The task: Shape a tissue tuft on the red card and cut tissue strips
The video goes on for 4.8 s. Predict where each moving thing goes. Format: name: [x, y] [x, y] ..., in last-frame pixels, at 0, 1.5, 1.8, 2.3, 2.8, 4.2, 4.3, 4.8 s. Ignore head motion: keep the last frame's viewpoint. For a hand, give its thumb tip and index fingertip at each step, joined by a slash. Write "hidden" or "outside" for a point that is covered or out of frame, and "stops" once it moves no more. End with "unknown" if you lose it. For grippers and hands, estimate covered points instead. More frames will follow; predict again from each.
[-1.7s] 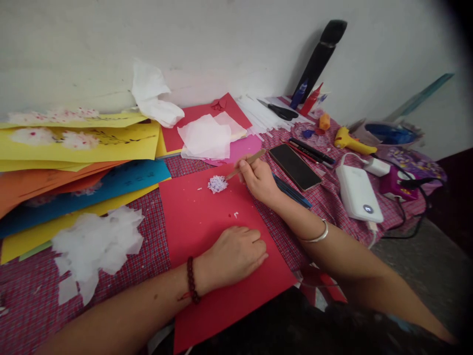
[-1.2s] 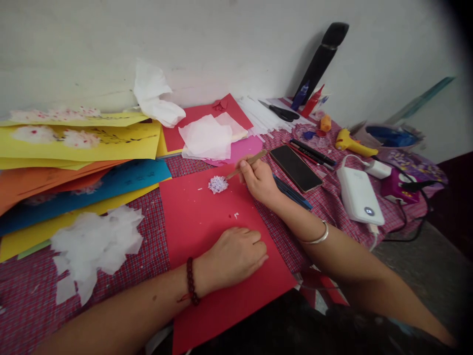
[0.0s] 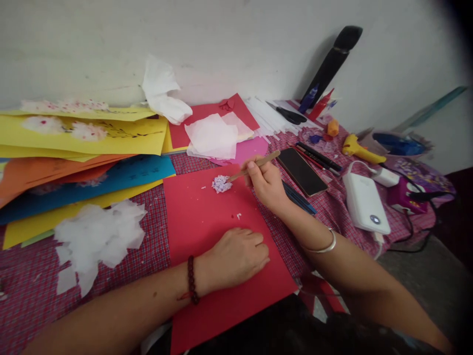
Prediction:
thin wooden paintbrush: [253, 167] [246, 173] [245, 174] [250, 169] [251, 173] [253, 167] stops
right hand: [247, 160]/[241, 172] [241, 166]/[238, 180] [240, 167]/[238, 180] [245, 164]/[240, 175] [243, 167]/[239, 179] [247, 161]/[243, 174] stops

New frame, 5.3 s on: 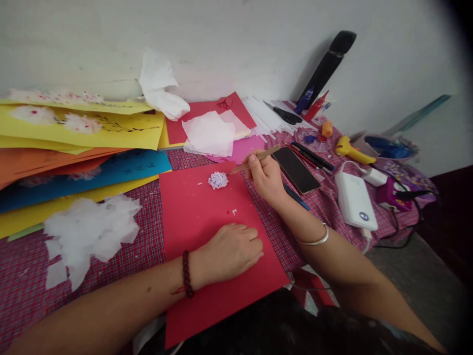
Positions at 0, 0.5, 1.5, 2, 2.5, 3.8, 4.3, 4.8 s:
thin wooden paintbrush: [254, 161] [253, 162] [247, 164] [247, 164] [248, 163] [388, 81] [339, 122] [345, 113]
right hand: [250, 153]/[245, 166] [246, 155]/[241, 168] [244, 156]/[239, 168] [242, 157]/[238, 169] [243, 156]/[240, 169] [393, 70]/[364, 86] [339, 113]/[325, 127] [349, 99]/[331, 112]

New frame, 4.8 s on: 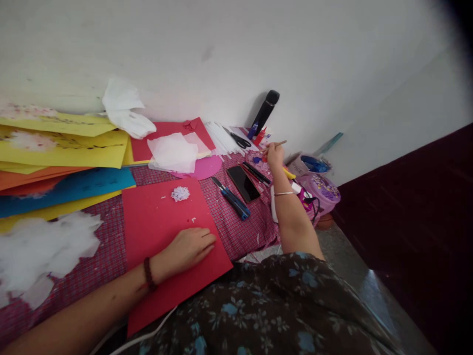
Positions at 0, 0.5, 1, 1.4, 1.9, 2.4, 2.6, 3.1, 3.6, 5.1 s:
thin wooden paintbrush: [274, 146] [212, 172] [210, 177] [207, 177] stops
left hand: [213, 243]/[210, 247] [213, 243]/[218, 232] [206, 243]/[203, 250] stops
right hand: [275, 137]/[266, 144] [210, 166]/[205, 175] [207, 171]/[204, 183] [204, 172]/[200, 182] [204, 171]/[200, 181] [206, 171]/[202, 181] [202, 173]/[198, 183] stops

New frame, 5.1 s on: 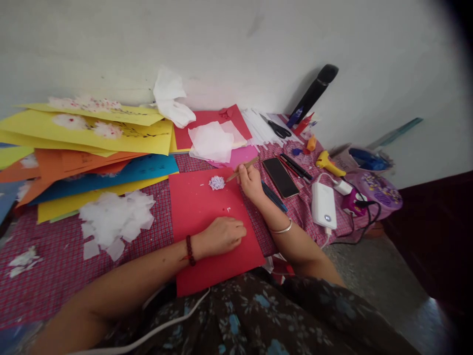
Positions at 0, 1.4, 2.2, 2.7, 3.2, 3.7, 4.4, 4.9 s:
thin wooden paintbrush: [242, 170] [239, 173] [242, 171] [234, 176] [231, 176] [238, 172] [233, 171] [238, 170]
left hand: [240, 235]/[237, 240] [240, 235]/[237, 240] [240, 235]/[237, 240] [241, 236]/[237, 240] [240, 236]/[238, 240] [241, 235]/[238, 240] [241, 236]/[238, 240] [250, 240]/[240, 239]
right hand: [240, 163]/[236, 175] [237, 165]/[233, 177] [239, 163]/[235, 174] [232, 170]/[228, 179] [228, 171]/[225, 180] [234, 167]/[228, 175] [229, 169]/[227, 181] [235, 167]/[228, 174]

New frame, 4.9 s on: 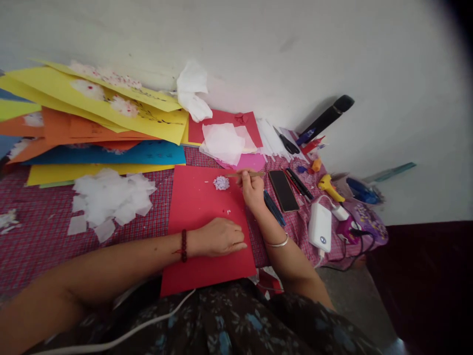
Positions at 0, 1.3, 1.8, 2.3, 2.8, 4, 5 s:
right hand: [244, 171]/[236, 176] [252, 166]/[248, 173] stops

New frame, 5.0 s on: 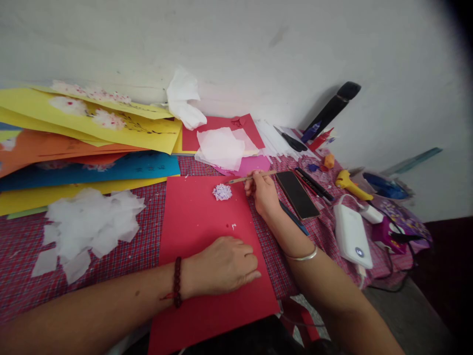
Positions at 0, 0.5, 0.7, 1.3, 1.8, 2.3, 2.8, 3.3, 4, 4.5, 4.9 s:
right hand: [251, 167]/[248, 176] [255, 167]/[250, 177] [247, 173]/[241, 185] [243, 177]/[239, 189] [249, 173]/[244, 185] [250, 172]/[246, 185] [256, 168]/[252, 182] stops

